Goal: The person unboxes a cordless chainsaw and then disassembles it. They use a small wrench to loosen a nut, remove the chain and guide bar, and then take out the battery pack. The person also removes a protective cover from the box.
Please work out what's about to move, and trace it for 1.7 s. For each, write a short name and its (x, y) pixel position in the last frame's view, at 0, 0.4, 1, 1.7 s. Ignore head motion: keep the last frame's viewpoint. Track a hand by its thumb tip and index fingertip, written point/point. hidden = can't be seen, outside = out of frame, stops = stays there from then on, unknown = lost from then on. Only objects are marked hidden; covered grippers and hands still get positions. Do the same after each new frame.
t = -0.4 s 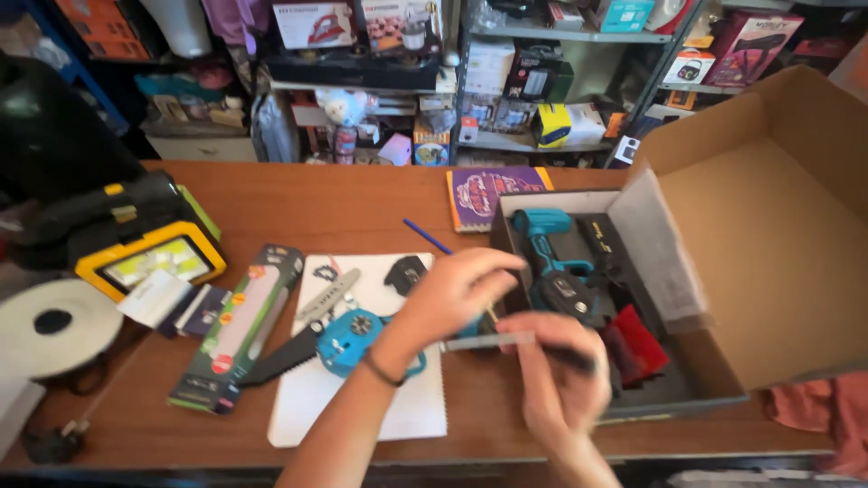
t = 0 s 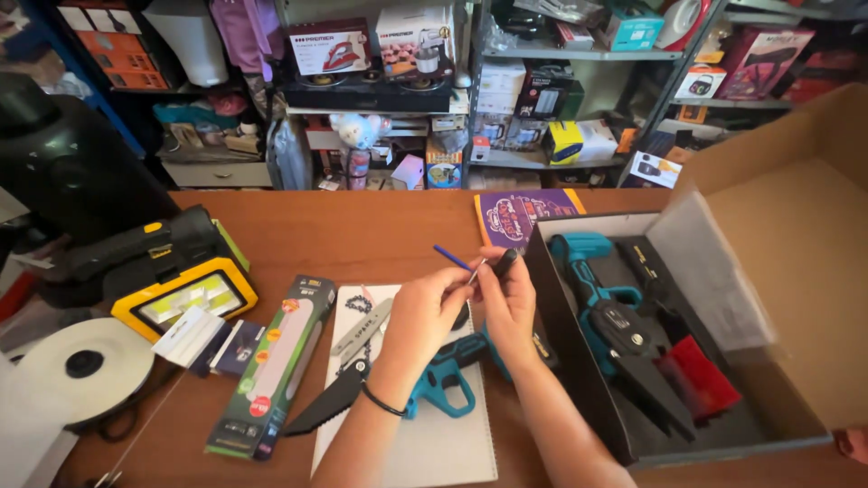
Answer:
small screwdriver with black handle: (488, 268) (485, 279) (462, 277) (461, 278)
left hand: (474, 288)/(475, 274) (459, 263)/(455, 252) (444, 267)/(438, 254) (453, 274)/(447, 259)
right hand: (486, 267)/(484, 251) (486, 283)/(481, 263) (505, 285)/(493, 281) (494, 285)/(489, 281)

